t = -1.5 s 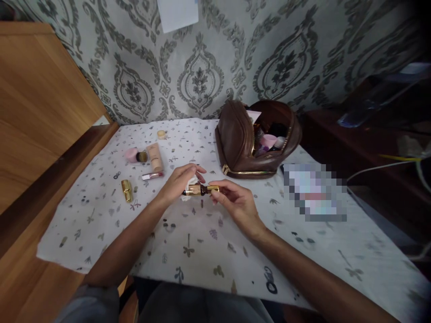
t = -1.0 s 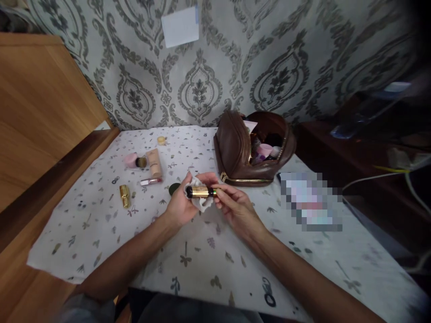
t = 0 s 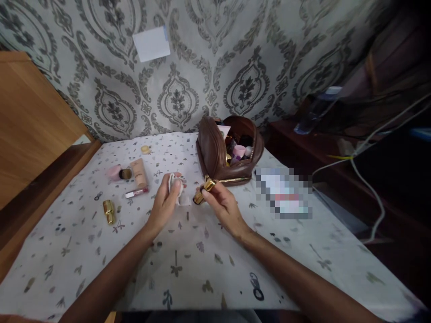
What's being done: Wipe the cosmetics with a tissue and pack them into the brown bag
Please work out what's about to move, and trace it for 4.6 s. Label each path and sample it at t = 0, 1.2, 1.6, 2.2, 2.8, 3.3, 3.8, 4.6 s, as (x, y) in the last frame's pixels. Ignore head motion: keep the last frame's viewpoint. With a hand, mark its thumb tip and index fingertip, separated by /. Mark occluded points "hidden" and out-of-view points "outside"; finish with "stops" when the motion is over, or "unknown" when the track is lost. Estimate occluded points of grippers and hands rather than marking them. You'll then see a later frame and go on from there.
gold and black cosmetic bottle: (203, 190) (289, 188) (302, 161) (235, 146) hidden hidden hidden hidden
white tissue: (178, 188) hidden hidden hidden hidden (199, 165) (144, 180) (114, 206)
brown leather cosmetics bag: (229, 151) (240, 144) (240, 144) (234, 148) stops
left hand: (179, 181)/(183, 177) (220, 158)/(231, 149) (221, 158)/(230, 150) (215, 159)/(226, 149) (216, 160)/(226, 149) (203, 162)/(203, 145) (148, 173)/(147, 170) (116, 206)/(117, 197)
right hand: (202, 191)/(200, 191) (290, 192)/(282, 179) (304, 158)/(304, 149) (236, 149)/(235, 148) (230, 153)/(222, 154) (234, 146)/(224, 148) (214, 187)/(205, 188) (169, 219)/(162, 218)

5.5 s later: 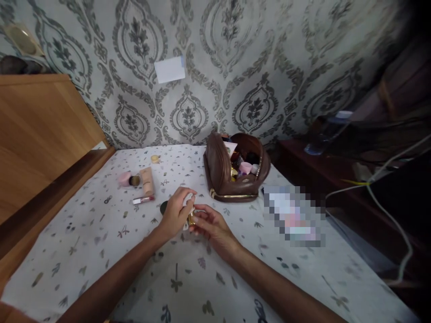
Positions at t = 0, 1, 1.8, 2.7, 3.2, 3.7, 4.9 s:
white tissue: (188, 208) (166, 195) (156, 190) (153, 203) (193, 222) (184, 218) (192, 216)
gold lipstick case: (191, 219) (191, 209) (192, 209) (192, 209) (197, 211) (194, 210) (196, 212)
round jar with dark green lid: (164, 207) hidden (161, 196) (165, 189) stops
left hand: (190, 196)/(196, 194) (168, 183)/(169, 177) (159, 175)/(162, 174) (164, 191)/(161, 181) (194, 212)/(199, 211) (183, 212)/(186, 200) (192, 213)/(195, 206)
right hand: (192, 216)/(191, 207) (195, 212)/(198, 206) (196, 211)/(199, 207) (196, 212)/(200, 208) (195, 215)/(198, 210) (196, 212)/(200, 208) (194, 214)/(199, 214)

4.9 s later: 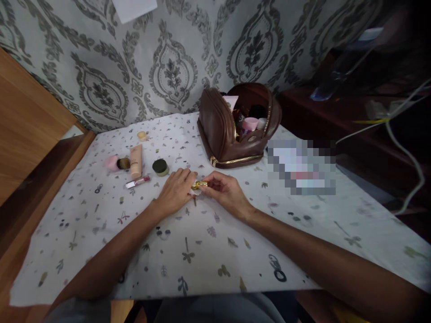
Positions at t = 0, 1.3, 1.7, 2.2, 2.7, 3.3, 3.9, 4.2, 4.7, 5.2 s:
white tissue: (195, 190) (181, 182) (179, 178) (181, 182) (188, 204) (192, 200) (187, 209) (192, 192) (190, 187) (180, 178)
gold lipstick case: (199, 185) (193, 189) (191, 189) (192, 189) (196, 187) (195, 196) (196, 191) (190, 187) (192, 186) (190, 189)
left hand: (194, 187)/(196, 179) (190, 173)/(186, 190) (187, 171)/(188, 186) (189, 174)/(191, 184) (199, 190)/(204, 196) (196, 180)/(201, 200) (198, 191)/(203, 201) (194, 175)/(196, 188) (192, 171)/(190, 188) (195, 179)/(188, 176)
right hand: (197, 187)/(203, 186) (195, 189)/(200, 190) (196, 189)/(198, 185) (197, 189)/(198, 184) (199, 189)/(196, 182) (196, 190)/(198, 187) (200, 186)/(196, 179) (196, 192)/(196, 178) (188, 204)/(195, 181) (193, 198)/(190, 189)

